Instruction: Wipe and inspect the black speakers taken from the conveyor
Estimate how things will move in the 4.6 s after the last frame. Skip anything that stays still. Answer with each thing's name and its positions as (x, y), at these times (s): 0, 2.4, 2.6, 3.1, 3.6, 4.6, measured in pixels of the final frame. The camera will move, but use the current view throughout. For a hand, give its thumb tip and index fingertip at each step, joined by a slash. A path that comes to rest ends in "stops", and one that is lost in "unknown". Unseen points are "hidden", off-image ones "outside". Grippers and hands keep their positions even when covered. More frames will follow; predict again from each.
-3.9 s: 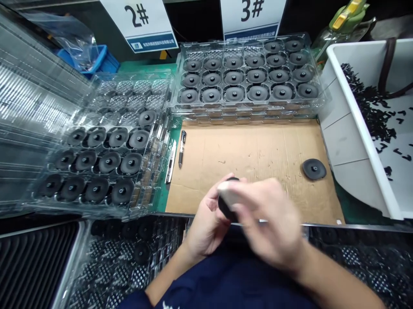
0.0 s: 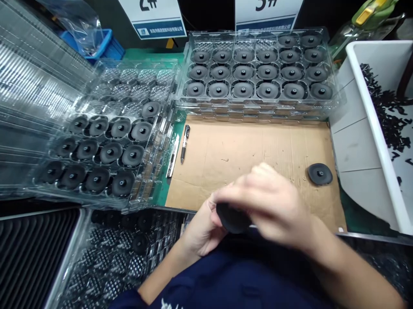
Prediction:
black oval speaker: (233, 215) hidden (225, 203) (228, 195) (220, 194) (223, 198)
white wedge sponge: hidden hidden (249, 177) (245, 186) (229, 202) (228, 182)
right hand: (242, 197)/(224, 193) (250, 195)/(232, 188) (252, 182)/(242, 176) (253, 198)/(245, 179) (239, 210)/(224, 200) (241, 186)/(229, 181)

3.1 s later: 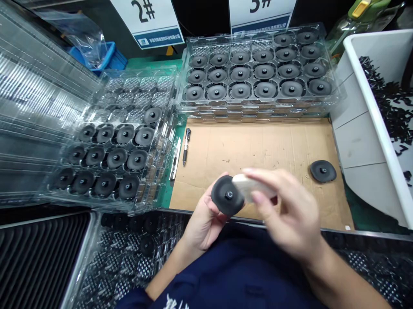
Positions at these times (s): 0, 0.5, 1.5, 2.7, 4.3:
black oval speaker: (228, 195) (221, 194) (225, 198) (239, 211) hidden
white wedge sponge: (244, 185) (229, 202) (228, 182) (247, 185) (263, 170)
left hand: (218, 201)/(225, 178) (215, 204)/(222, 173) (213, 205)/(223, 181) (249, 235)/(224, 170) unknown
right hand: (252, 197)/(243, 179) (238, 210)/(223, 200) (241, 186)/(228, 181) (247, 221)/(248, 211) (265, 173)/(264, 159)

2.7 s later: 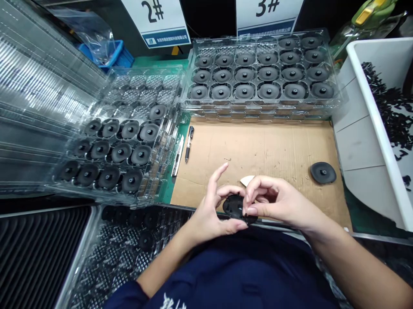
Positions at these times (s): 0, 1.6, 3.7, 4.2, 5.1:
black oval speaker: (239, 208) hidden hidden (136, 109) (136, 109)
white wedge sponge: (247, 180) (263, 169) hidden (266, 170) (266, 170)
right hand: (247, 214)/(248, 205) (265, 172)/(264, 158) unknown

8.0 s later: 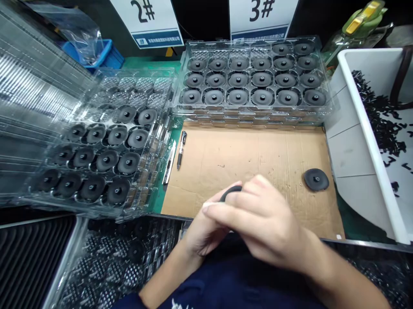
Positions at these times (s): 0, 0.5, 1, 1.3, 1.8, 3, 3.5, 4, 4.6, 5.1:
white wedge sponge: (208, 206) (219, 195) (229, 186) (247, 179) (213, 193) (233, 185) (241, 205) (217, 207) (263, 186) (213, 191)
black oval speaker: (230, 194) (230, 196) (232, 205) (222, 199) (222, 198) (228, 189) (226, 193) (230, 200) (236, 210) (231, 214)
left hand: (237, 216)/(240, 198) (214, 203)/(233, 178) (221, 207)/(236, 194) (208, 208)/(225, 178) (219, 206)/(222, 176) (221, 193)/(224, 170) (225, 201)/(225, 173) unknown
right hand: (235, 210)/(215, 206) (252, 199)/(244, 196) (237, 192)/(222, 190) (251, 181)/(242, 177) (247, 199)/(230, 190) (245, 194)/(237, 176) (246, 209)/(232, 200) (241, 203)/(221, 200) (265, 193)/(258, 185) (241, 196)/(225, 192)

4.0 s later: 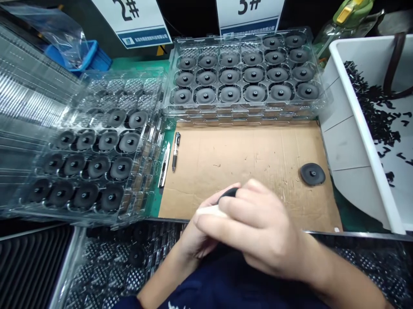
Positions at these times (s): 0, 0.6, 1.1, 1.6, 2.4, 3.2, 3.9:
white wedge sponge: (208, 212) (258, 185) (204, 195) (249, 187) hidden (243, 188) (245, 190)
black oval speaker: (224, 203) (230, 212) (225, 216) (216, 204) (217, 198) (209, 208) (229, 220)
right hand: (232, 206)/(213, 204) (260, 192)/(253, 184) (233, 199)/(217, 195) (251, 190)/(245, 181) (239, 201)/(222, 195) (248, 193)/(243, 181) (243, 229)/(252, 224)

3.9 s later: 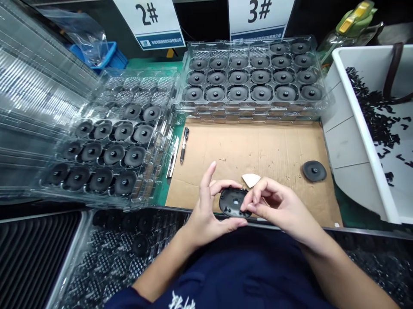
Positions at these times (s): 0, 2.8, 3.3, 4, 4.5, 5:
white wedge sponge: (250, 180) (250, 180) (250, 180) (250, 180) (247, 181) (245, 173)
black oval speaker: (235, 202) (257, 45) stops
black oval speaker: hidden hidden hidden (264, 219) (210, 195) (218, 182)

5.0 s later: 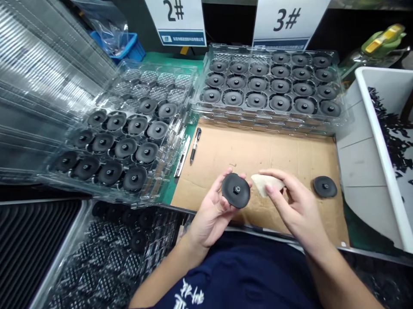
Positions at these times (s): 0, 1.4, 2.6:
white wedge sponge: (265, 184) hidden (288, 201)
black oval speaker: (236, 191) hidden (249, 194)
right hand: (263, 190)/(257, 178) (275, 203)/(255, 198) (281, 201)/(275, 192)

